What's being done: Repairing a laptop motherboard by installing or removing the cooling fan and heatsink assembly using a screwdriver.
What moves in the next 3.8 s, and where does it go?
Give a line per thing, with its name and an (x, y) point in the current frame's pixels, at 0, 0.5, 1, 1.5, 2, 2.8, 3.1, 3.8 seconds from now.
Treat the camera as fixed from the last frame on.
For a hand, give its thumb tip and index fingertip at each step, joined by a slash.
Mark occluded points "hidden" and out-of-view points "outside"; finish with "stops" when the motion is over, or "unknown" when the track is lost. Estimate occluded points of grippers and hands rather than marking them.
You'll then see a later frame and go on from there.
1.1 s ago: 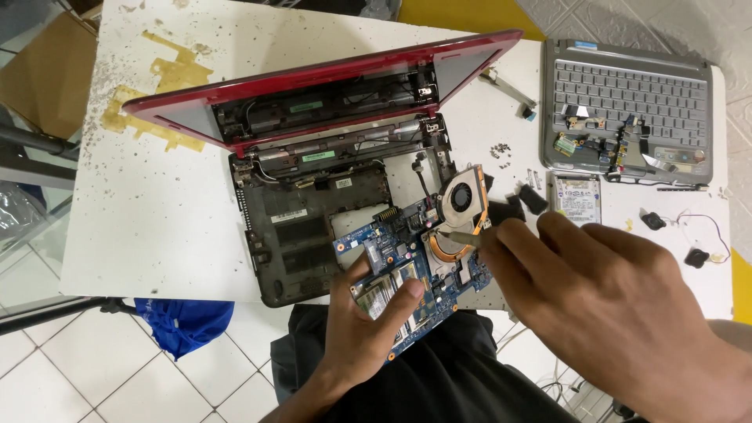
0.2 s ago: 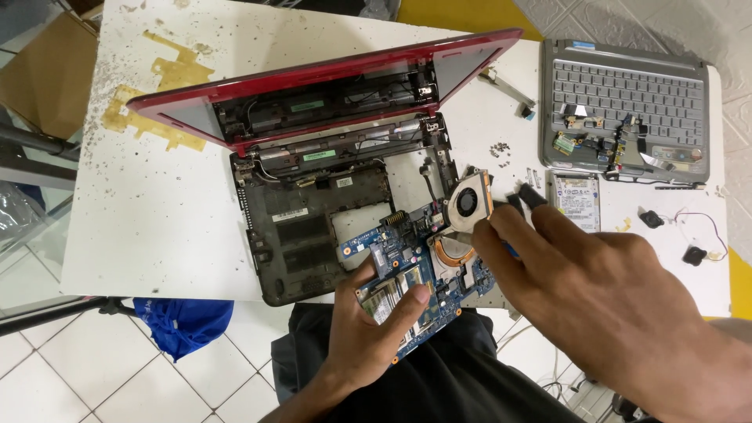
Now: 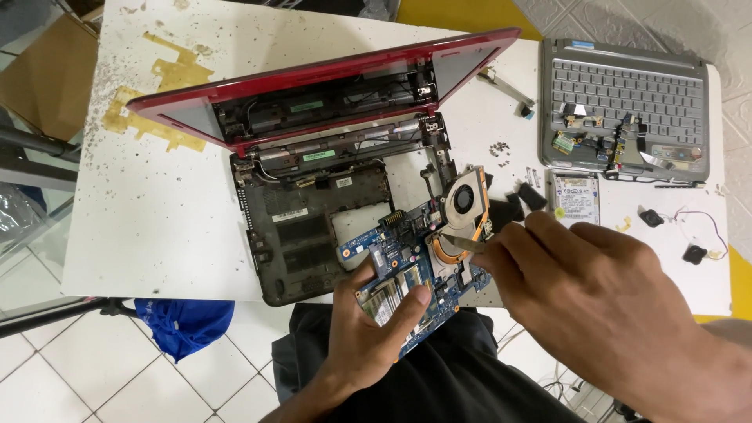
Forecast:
left hand: (421, 299)/(391, 264) (422, 296)/(413, 274) (423, 302)/(392, 265) (431, 298)/(427, 280) (433, 299)/(425, 285) (438, 303)/(427, 277) (439, 303)/(426, 280) (443, 302)/(433, 283)
right hand: (525, 241)/(520, 260) (546, 246)/(525, 255) (556, 254)/(507, 242) (546, 268)/(499, 246) (543, 262)/(503, 242) (558, 270)/(479, 232) (550, 257)/(510, 255) (558, 257)/(494, 236)

